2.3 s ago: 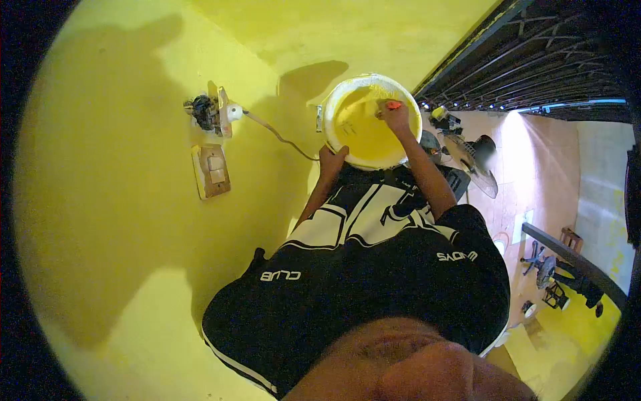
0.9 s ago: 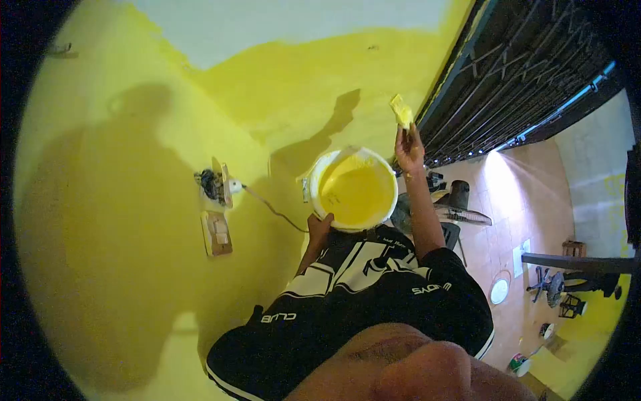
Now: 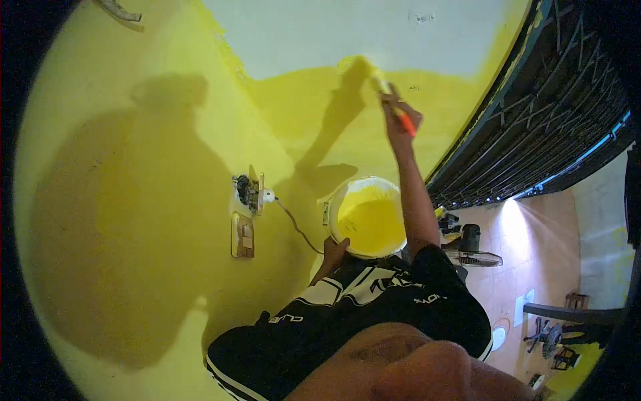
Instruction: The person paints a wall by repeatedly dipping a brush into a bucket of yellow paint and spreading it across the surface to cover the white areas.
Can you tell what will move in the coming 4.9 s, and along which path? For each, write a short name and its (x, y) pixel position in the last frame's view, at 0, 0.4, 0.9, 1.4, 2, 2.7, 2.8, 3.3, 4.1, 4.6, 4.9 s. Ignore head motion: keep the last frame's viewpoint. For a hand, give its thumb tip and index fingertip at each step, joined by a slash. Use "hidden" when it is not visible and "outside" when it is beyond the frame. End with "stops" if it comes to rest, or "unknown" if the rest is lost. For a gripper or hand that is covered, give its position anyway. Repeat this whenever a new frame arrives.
white paint bucket: (369, 218) (371, 218) (370, 219) (369, 218) (370, 217) (369, 217) (368, 216) (365, 217) (380, 218) (389, 221) (378, 218)
paintbrush with orange handle: (390, 99) (467, 106) (377, 101) (410, 101) (452, 112) (457, 110) (442, 107) (419, 98) (497, 109) (468, 105) (497, 113)
left hand: (348, 240)/(346, 234) (349, 238)/(348, 235) (348, 241)/(345, 235) (350, 240)/(347, 236) (348, 241)/(345, 235) (348, 241)/(345, 236) (348, 241)/(345, 237) (347, 241)/(345, 239) (361, 236)/(353, 234) (364, 236)/(358, 237) (355, 235)/(351, 230)
right hand: (386, 102)/(388, 98) (466, 113)/(469, 107) (367, 101)/(369, 101) (402, 103)/(404, 99) (446, 107)/(447, 107) (450, 103)/(451, 102) (438, 103)/(441, 101) (409, 97)/(408, 98) (494, 107)/(494, 106) (461, 104)/(463, 104) (492, 109)/(495, 108)

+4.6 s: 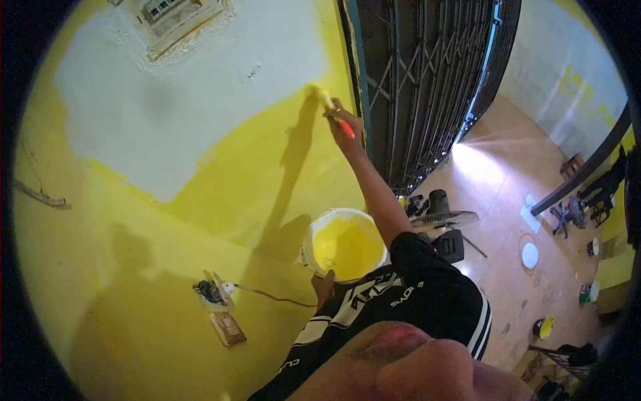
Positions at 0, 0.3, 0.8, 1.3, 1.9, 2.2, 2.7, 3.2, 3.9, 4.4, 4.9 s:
paintbrush with orange handle: (334, 110) (363, 96) (337, 170) (352, 231) (352, 233) (356, 233) (350, 244) (351, 244) (355, 239) stops
left hand: (334, 271)/(330, 274) (326, 275)/(321, 272) (332, 267)/(321, 267) (330, 267)/(328, 265) (337, 267)/(334, 265) (340, 266)/(337, 263) (340, 269)/(335, 266) (339, 268)/(335, 266) (342, 267)/(335, 270) stops
right hand: (328, 114)/(328, 113) (356, 97)/(358, 94) (338, 170)/(337, 169) (348, 231)/(348, 230) (352, 234)/(351, 234) (357, 233)/(357, 232) (351, 247)/(351, 246) (352, 246)/(352, 244) (354, 241)/(354, 239) (354, 238)/(354, 237) (356, 233)/(356, 232)

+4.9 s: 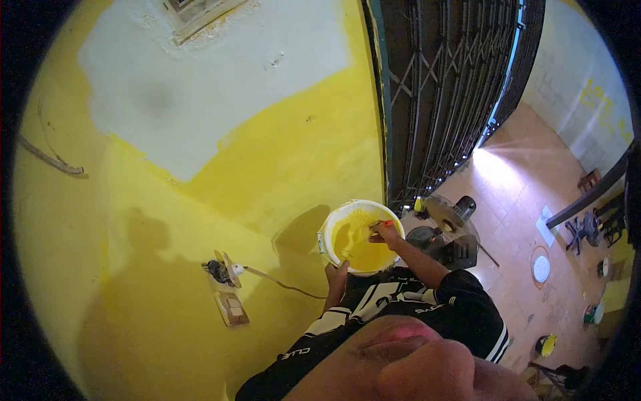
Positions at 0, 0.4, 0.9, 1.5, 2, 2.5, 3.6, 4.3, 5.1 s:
white paint bucket: (363, 238) (355, 240) (343, 244) (355, 238) (361, 234) (366, 236) (350, 238) stops
paintbrush with orange handle: (372, 229) (368, 228) (359, 231) (364, 228) (370, 229) (368, 234) (370, 212) (370, 226) (366, 109)
left hand: (348, 260)/(344, 263) (341, 262)/(338, 259) (332, 265)/(329, 264) (340, 261)/(336, 261) (347, 259)/(344, 256) (350, 261)/(345, 259) (338, 261)/(334, 260) stops
right hand: (371, 227)/(371, 226) (368, 229)/(367, 227) (361, 232)/(360, 230) (370, 219)/(365, 226) (373, 223)/(372, 226) (366, 231)/(371, 231) (375, 205)/(376, 209) (370, 228)/(375, 229) (374, 111)/(379, 116)

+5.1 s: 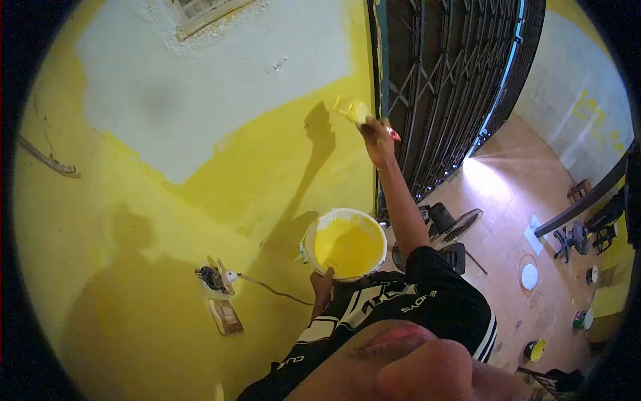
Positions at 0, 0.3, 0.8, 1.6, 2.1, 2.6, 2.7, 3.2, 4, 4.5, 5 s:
paintbrush with orange handle: (365, 118) (357, 89) (349, 99) (368, 99) (360, 99) (289, 130) (313, 114) (332, 96) (306, 109) (325, 109) (347, 110)
right hand: (373, 121)/(378, 126) (360, 91)/(370, 99) (344, 102)/(351, 112) (359, 101)/(363, 103) (353, 102)/(357, 108) (289, 134)/(294, 139) (309, 120)/(314, 125) (330, 102)/(331, 105) (305, 118)/(305, 120) (320, 112)/(323, 120) (336, 109)/(339, 117)

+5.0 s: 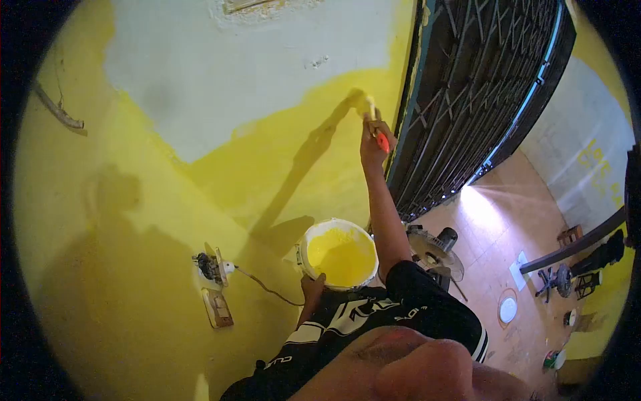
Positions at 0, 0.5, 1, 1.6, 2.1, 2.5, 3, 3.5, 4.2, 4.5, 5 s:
paintbrush with orange handle: (375, 122) (335, 128) (294, 142) (302, 147) (380, 222) (364, 230) (332, 240) (334, 240) (350, 232) (360, 235) (359, 234)
left hand: (323, 275)/(319, 273) (320, 274)/(317, 272) (322, 271)/(318, 269) (322, 266)/(316, 264) (322, 257)/(319, 255) (319, 257)/(318, 252) (315, 260)/(314, 257) stops
right hand: (364, 119)/(366, 128) (322, 131)/(327, 137) (294, 144)/(299, 154) (305, 145)/(304, 150) (378, 221)/(383, 228) (356, 232)/(364, 236) (331, 241)/(335, 241) (333, 238)/(337, 239) (346, 231)/(349, 233) (366, 230)/(363, 231) (365, 231)/(364, 231)

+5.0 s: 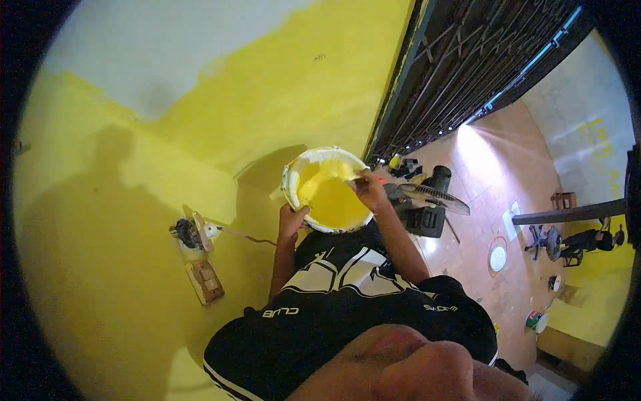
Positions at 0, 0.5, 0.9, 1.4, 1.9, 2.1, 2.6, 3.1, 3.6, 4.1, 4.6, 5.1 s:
white paint bucket: (330, 189) (331, 190) (327, 191) (320, 194) (321, 196) (316, 199) (316, 201) (309, 202) (309, 202) (313, 200) stops
paintbrush with orange handle: (354, 175) (366, 127) (301, 43) (343, 32) (355, 41) (377, 31) (315, 58) (235, 92) (293, 58) (335, 53) (315, 43) (392, 22)
left hand: (308, 207)/(306, 203) (307, 209)/(305, 204) (306, 212)/(303, 209) (299, 218)/(294, 213) (300, 216)/(296, 212) (297, 221)/(292, 217) (296, 223)/(292, 219) (290, 224)/(287, 221) (291, 223)/(289, 221) stops
right hand: (360, 172)/(359, 172) (368, 127)/(373, 131) (302, 46)/(318, 60) (338, 34)/(340, 44) (341, 36)/(347, 47) (363, 28)/(365, 42) (303, 58)/(304, 61) (237, 93)/(245, 103) (283, 63)/(287, 75) (325, 50)/(328, 66) (301, 48)/(309, 50) (383, 20)/(385, 28)

